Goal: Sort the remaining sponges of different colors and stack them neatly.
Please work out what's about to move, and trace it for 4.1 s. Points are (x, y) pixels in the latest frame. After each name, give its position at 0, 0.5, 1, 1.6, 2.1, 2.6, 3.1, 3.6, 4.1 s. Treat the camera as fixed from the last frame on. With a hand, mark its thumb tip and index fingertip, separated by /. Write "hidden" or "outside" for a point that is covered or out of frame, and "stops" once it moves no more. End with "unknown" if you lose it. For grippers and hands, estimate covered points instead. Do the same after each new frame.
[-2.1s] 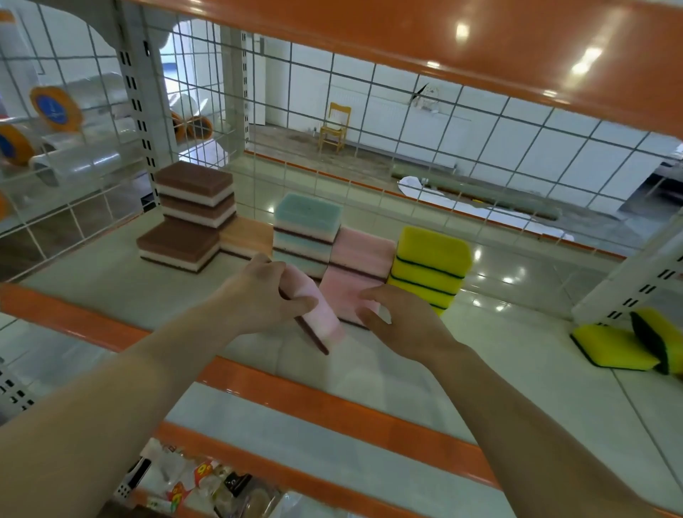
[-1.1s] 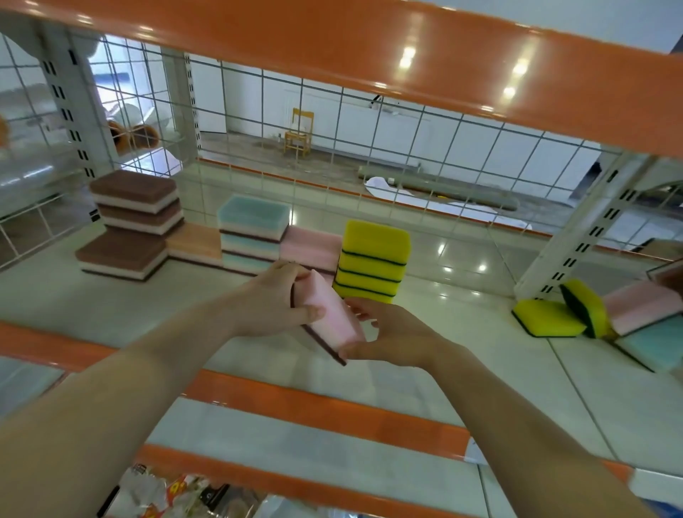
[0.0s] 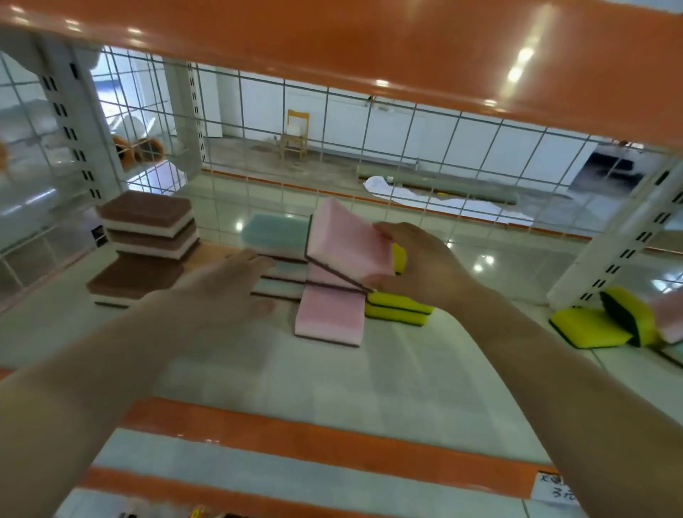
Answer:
pink sponge with brown scouring pad: (348, 246) (342, 225) (340, 229) (341, 243) stops
left hand: (279, 300)/(280, 257) (290, 271)/(290, 218) (303, 271)/(302, 221) (300, 270)/(299, 220) (302, 272)/(302, 221) (304, 268)/(302, 220) (306, 268)/(304, 218) (302, 278)/(309, 241) (323, 325)/(322, 310)
right hand: (360, 278)/(369, 220) (353, 255)/(363, 203) (355, 252)/(358, 223) (359, 256)/(363, 234) (355, 259)/(360, 235) (355, 257)/(358, 228) (351, 264)/(356, 234) (353, 268)/(357, 229) (383, 307)/(384, 268)

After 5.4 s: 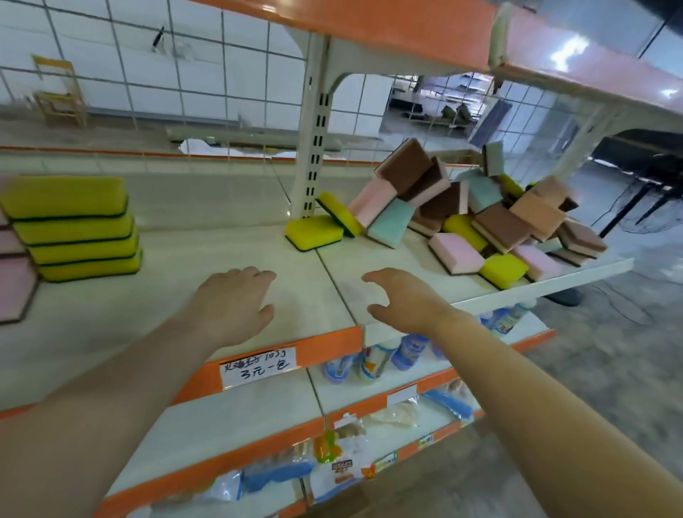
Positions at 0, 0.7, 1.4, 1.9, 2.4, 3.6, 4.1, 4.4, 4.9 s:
yellow sponge with green scouring pad: (313, 233) (313, 233) (313, 233) (316, 231) (292, 236) (267, 246) (248, 256) (234, 267) (221, 279)
yellow sponge with green scouring pad: (339, 215) (339, 215) (339, 215) (336, 212) (333, 210) (323, 232) (311, 244) (304, 254) (284, 266)
left hand: (278, 294)/(280, 260) (293, 258)/(287, 241) (312, 245)/(304, 219) (314, 247)/(307, 223) (290, 249)/(277, 241) (278, 255)/(265, 231) (256, 263)/(243, 242) (237, 273)/(228, 245) (225, 288)/(197, 254)
right hand: (365, 301)/(360, 267) (369, 256)/(368, 229) (365, 213)/(369, 195) (353, 204)/(350, 184) (337, 218)/(335, 192) (314, 245)/(313, 231) (298, 261)/(302, 250) (283, 270)/(288, 257) (269, 278)/(272, 239)

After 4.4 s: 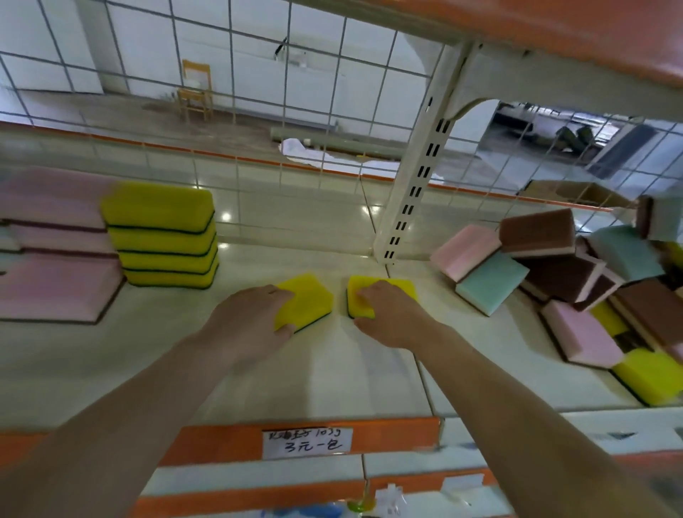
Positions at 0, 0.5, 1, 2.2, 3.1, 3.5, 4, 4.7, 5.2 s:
yellow sponge with green scouring pad: (301, 302) (284, 313) (285, 320) (122, 343) (30, 329) (24, 331) (22, 352) (7, 356) (13, 357)
yellow sponge with green scouring pad: (379, 296) (349, 307) (351, 321) (208, 353) (97, 350) (90, 329) (79, 318) (68, 312) (62, 312)
left hand: (302, 315)/(299, 278) (287, 332)/(267, 283) (291, 340)/(255, 297) (125, 379)/(86, 323) outside outside outside outside outside
right hand: (354, 318)/(361, 300) (336, 325)/(348, 278) (342, 341)/(360, 290) (214, 368)/(233, 306) (143, 359)/(170, 308) (132, 347)/(159, 297) (121, 348)/(145, 290) (128, 339)/(140, 283) (132, 339)/(141, 283)

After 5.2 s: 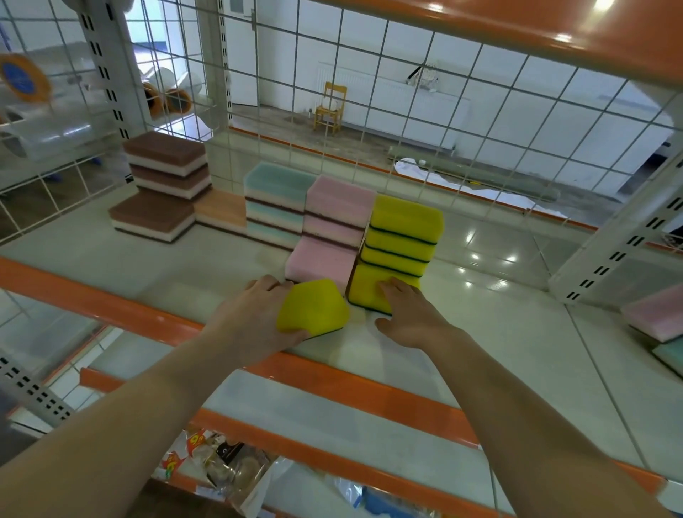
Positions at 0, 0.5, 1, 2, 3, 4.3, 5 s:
yellow sponge with green scouring pad: (313, 309) (317, 311) (359, 325) (403, 299) (386, 273) stops
left hand: (313, 326)/(302, 275) (317, 326)/(312, 266) (359, 346)/(361, 284) (348, 308)/(349, 256) (337, 290)/(346, 258) (339, 289)/(347, 257) (342, 315)/(354, 281)
right hand: (373, 317)/(378, 274) (369, 329)/(373, 272) (387, 360)/(390, 289) (416, 324)/(424, 273) (397, 290)/(407, 250) (397, 293)/(407, 257) (414, 315)/(417, 277)

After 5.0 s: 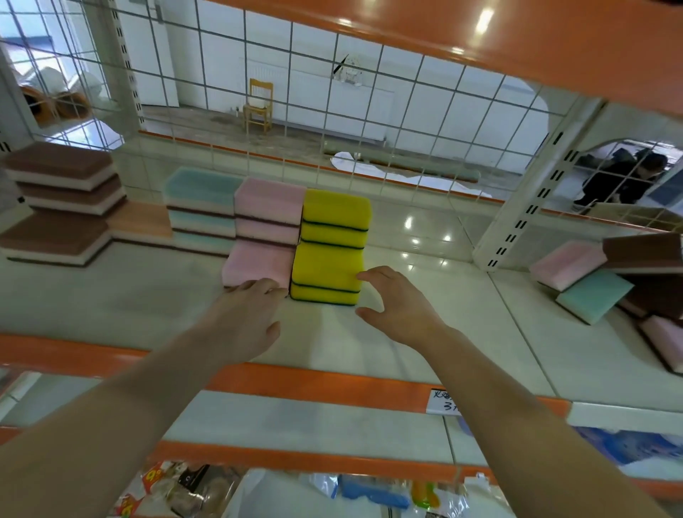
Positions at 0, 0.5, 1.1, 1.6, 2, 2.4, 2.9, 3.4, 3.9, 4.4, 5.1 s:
pink sponge with brown scouring pad: (568, 264) (568, 264) (568, 264) (568, 264) (568, 264) (568, 264) (568, 264) (573, 265) (578, 277) (582, 294) (562, 306)
pink sponge with brown scouring pad: (666, 342) (666, 342) (666, 342) (666, 342) (666, 342) (666, 342) (666, 342) (667, 345) (661, 349) (660, 361) (632, 368)
left hand: (285, 314)/(293, 279) (316, 328)/(326, 296) (412, 350)/(416, 325) (527, 359)/(524, 329) (587, 367)/(578, 333) (599, 344)/(585, 310) (589, 299)/(567, 263) (588, 291)/(560, 254) (600, 300)/(568, 276) (609, 307)/(570, 283) (597, 322)/(543, 293)
right hand: (355, 302)/(353, 266) (395, 331)/(390, 304) (509, 355)/(496, 327) (619, 365)/(600, 337) (682, 385)/(664, 355) outside outside (677, 348)/outside (672, 356)/outside (668, 368)/outside (648, 385)/(658, 366)

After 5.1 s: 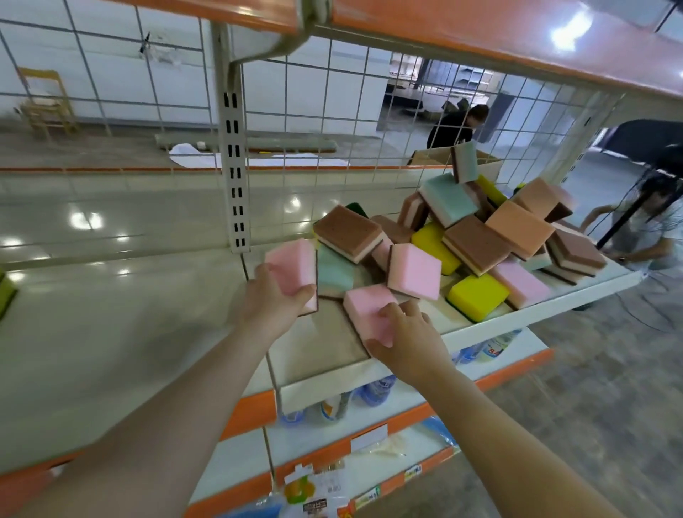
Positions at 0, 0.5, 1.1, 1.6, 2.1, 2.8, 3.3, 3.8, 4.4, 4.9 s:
pink sponge with brown scouring pad: (292, 273) (256, 303) (150, 336) (23, 367) outside outside outside outside outside outside
pink sponge with brown scouring pad: (372, 314) (334, 324) (254, 337) (145, 360) outside outside outside outside outside outside
left hand: (313, 283)/(270, 265) (272, 317)/(225, 290) (159, 351)/(115, 314) (28, 386)/outside outside outside outside outside outside outside
right hand: (364, 334)/(379, 308) (329, 348)/(340, 317) (254, 364)/(268, 324) (128, 382)/(168, 333) outside/(27, 397) outside outside outside outside outside

